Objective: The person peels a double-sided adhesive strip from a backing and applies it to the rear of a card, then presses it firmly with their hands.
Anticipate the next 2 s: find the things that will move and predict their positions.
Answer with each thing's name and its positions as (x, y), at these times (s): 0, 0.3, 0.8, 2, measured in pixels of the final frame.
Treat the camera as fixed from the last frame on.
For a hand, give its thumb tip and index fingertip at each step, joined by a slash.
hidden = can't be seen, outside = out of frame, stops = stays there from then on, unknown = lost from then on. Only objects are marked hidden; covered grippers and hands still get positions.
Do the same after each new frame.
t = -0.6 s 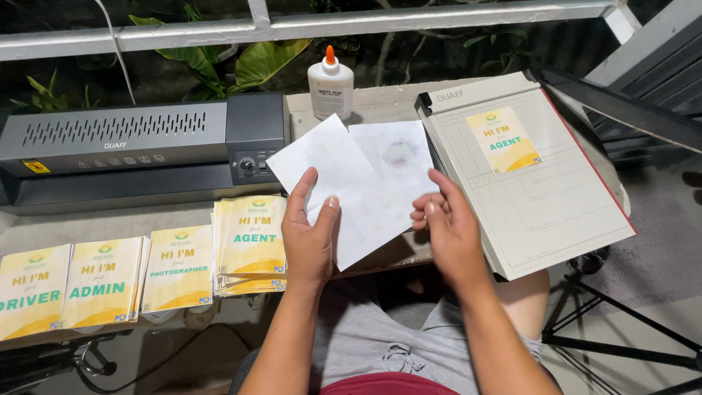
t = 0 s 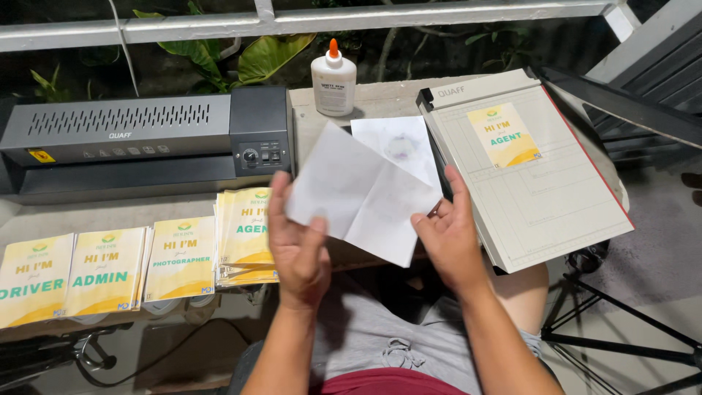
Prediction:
creased white paper sheet: (363, 197) (376, 240) (355, 217) (337, 217)
left hand: (318, 220)/(274, 178) (307, 199)/(307, 167) (317, 210)/(289, 162) (366, 210)/(374, 200)
right hand: (415, 217)/(451, 166) (429, 218)/(452, 161) (398, 192)/(418, 141) (426, 180)/(407, 155)

